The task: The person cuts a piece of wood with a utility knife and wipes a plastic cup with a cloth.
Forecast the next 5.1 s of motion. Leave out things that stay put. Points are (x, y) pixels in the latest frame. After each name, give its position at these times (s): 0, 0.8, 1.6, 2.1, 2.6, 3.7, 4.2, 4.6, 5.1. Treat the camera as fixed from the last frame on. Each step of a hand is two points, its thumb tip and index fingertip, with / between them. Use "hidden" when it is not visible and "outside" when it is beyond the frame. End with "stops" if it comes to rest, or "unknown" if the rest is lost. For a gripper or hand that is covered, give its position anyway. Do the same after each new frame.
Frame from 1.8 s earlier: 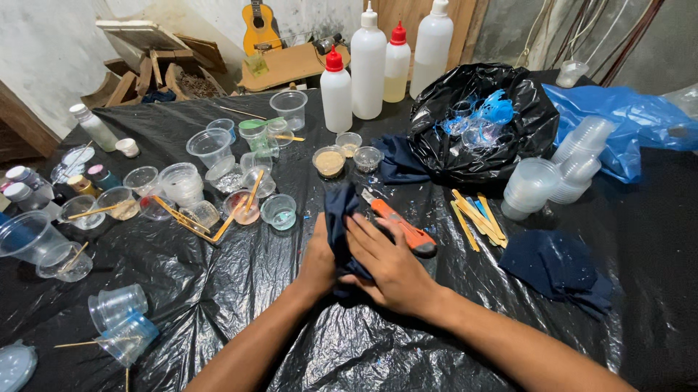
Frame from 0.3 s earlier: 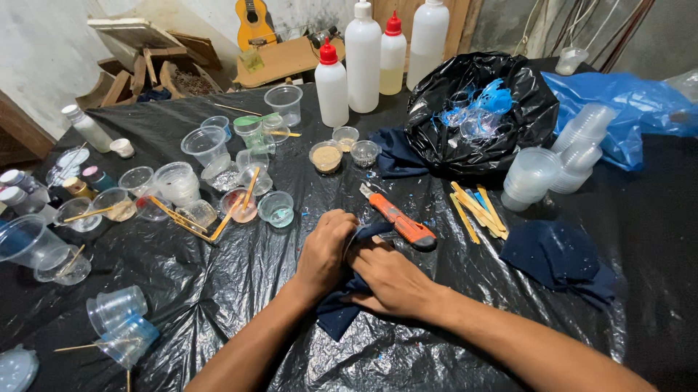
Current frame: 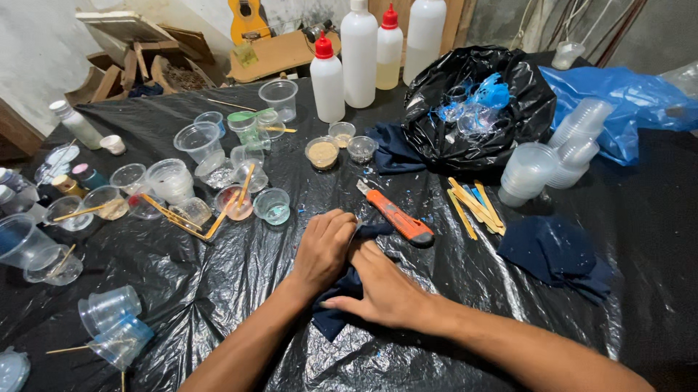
dark blue cloth: (340, 296) (352, 293) (356, 247) (347, 249) (349, 251) (481, 286) (505, 290) stops
clear plastic cup: (351, 243) (358, 243) (339, 230) hidden hidden (327, 208) (325, 206) (352, 223) (358, 228)
left hand: (350, 235)/(354, 227) (359, 263)/(361, 228) (359, 240)/(336, 211) (370, 262)/(353, 215) (354, 242)/(353, 213) (346, 220)/(312, 191) (348, 220)/(309, 188) (364, 236)/(342, 204) (362, 244)/(351, 206)
right hand: (325, 305)/(334, 249) (339, 268)/(363, 270) (371, 241)/(369, 208) (349, 280)/(355, 253) (348, 278)/(355, 254) (444, 258)/(464, 217) (416, 279)/(450, 241) (352, 256)/(360, 192) (350, 255)/(354, 199)

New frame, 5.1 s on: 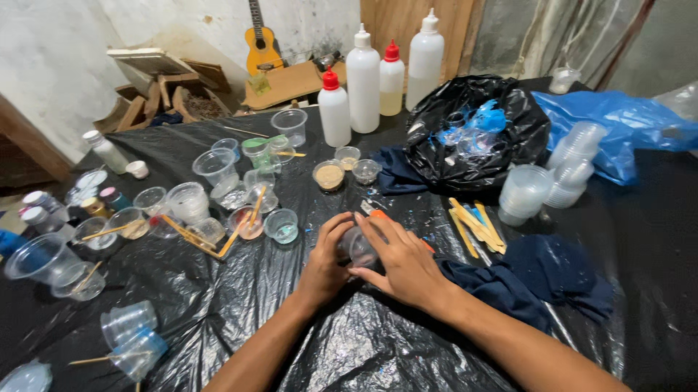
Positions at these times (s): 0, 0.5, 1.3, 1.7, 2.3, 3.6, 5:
clear plastic cup: (359, 245) (405, 206) (553, 153) (528, 168) hidden (526, 181) (526, 181)
clear plastic cup with teal residue: (281, 226) (281, 226) (281, 226) (281, 226) (281, 226) (336, 226) (365, 253)
left hand: (365, 261)/(353, 224) (378, 269)/(359, 224) (378, 271)/(364, 228) (376, 269)/(363, 228) (364, 268)/(368, 246) (355, 241)/(319, 204) (380, 270)/(373, 234)
right hand: (352, 271)/(355, 217) (384, 215)/(394, 180) (534, 167)/(559, 126) (518, 191)/(530, 143) (479, 165)/(476, 157) (375, 256)/(367, 252) (433, 205)/(372, 203)

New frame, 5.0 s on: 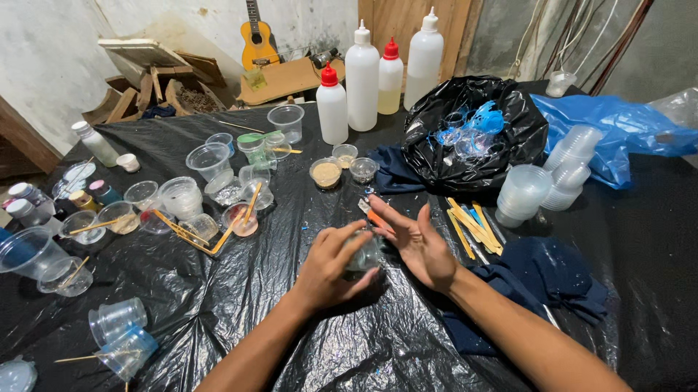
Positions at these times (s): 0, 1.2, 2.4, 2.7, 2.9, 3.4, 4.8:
clear plastic cup with teal residue: (362, 253) (349, 235) (372, 240) (365, 252) (362, 247) stops
left hand: (377, 269)/(371, 233) (362, 254)/(341, 214) (362, 264)/(357, 218) (370, 270)/(358, 229) (368, 266)/(353, 228) (366, 262)/(354, 228) (357, 255)/(356, 230)
right hand: (433, 205)/(371, 202) (366, 265)/(372, 219) (374, 257)/(373, 210) (360, 268)/(363, 230) (363, 264)/(365, 227) (363, 262)/(367, 225) (368, 257)/(368, 232)

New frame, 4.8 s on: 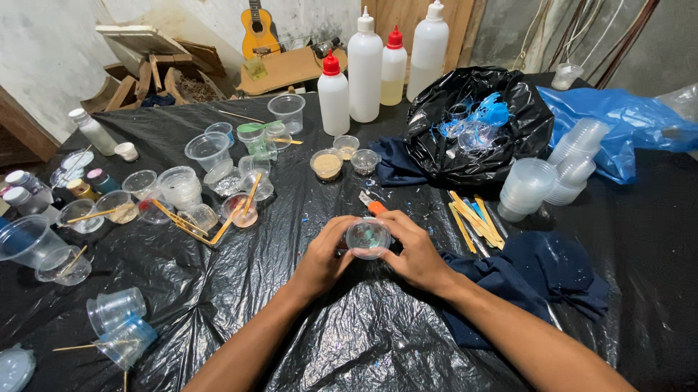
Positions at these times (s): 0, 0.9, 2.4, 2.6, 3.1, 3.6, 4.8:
left hand: (358, 247)/(358, 222) (359, 246)/(360, 224) (357, 246)/(361, 228) (362, 247)/(358, 221) (374, 269)/(358, 222) (365, 251)/(359, 215) (359, 249)/(361, 230)
right hand: (370, 249)/(370, 223) (368, 247)/(368, 226) (372, 246)/(369, 228) (367, 248)/(368, 219) (360, 266)/(360, 219) (364, 252)/(371, 208) (368, 252)/(368, 231)

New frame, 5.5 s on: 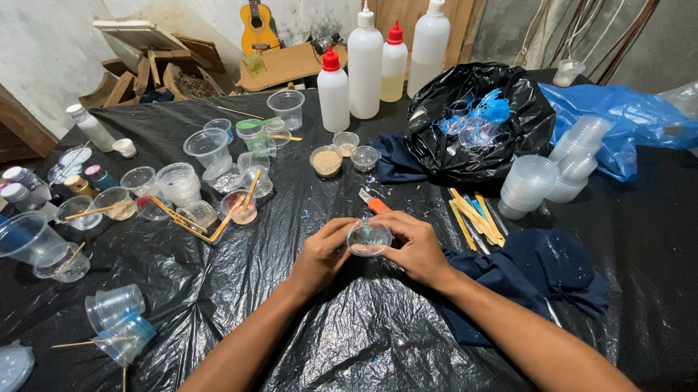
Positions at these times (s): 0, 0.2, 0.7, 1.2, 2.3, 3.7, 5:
clear plastic cup with teal residue: (369, 236) (368, 237) (362, 227) (370, 230) (374, 234) (368, 235) (356, 220)
left hand: (355, 245)/(363, 225) (355, 244)/(364, 225) (355, 243)/(354, 213) (357, 245)/(359, 215) (363, 248)/(365, 219) (363, 250)/(364, 218) (356, 239)/(346, 205)
right hand: (367, 247)/(367, 225) (366, 248)/(367, 226) (360, 259)/(361, 210) (364, 249)/(360, 223) (371, 235)/(371, 231) (369, 240)/(366, 238) (379, 226)/(376, 221)

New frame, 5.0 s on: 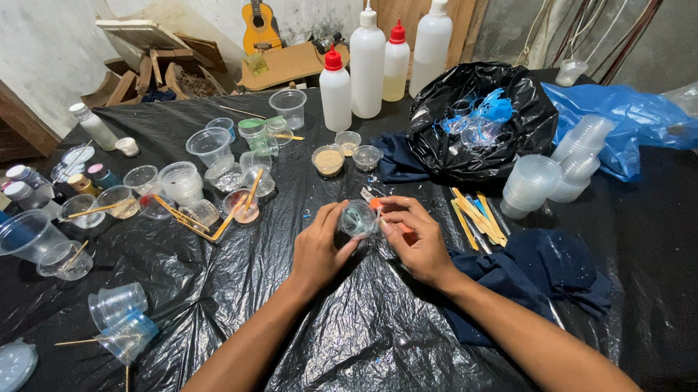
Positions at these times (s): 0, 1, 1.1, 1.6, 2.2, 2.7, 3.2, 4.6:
clear plastic cup with teal residue: (358, 220) (360, 224) (360, 224) (357, 222) (356, 222) (357, 221) (354, 225) (353, 254)
thin clear ring of dried resin: (378, 218) (384, 222) (388, 216) (393, 184) hidden hidden hidden hidden
left hand: (358, 238)/(348, 205) (359, 242)/(350, 210) (359, 241)/(350, 209) (360, 241)/(349, 206) (359, 240)/(349, 209) (361, 238)/(348, 205) (362, 237)/(341, 210) (373, 251)/(356, 239)
right hand: (381, 225)/(378, 220) (390, 217)/(384, 214) (392, 214)/(386, 209) (423, 162)/(420, 160) (487, 118)/(476, 101) (482, 124)/(480, 83) (372, 211)/(355, 206) (368, 241)/(356, 260)

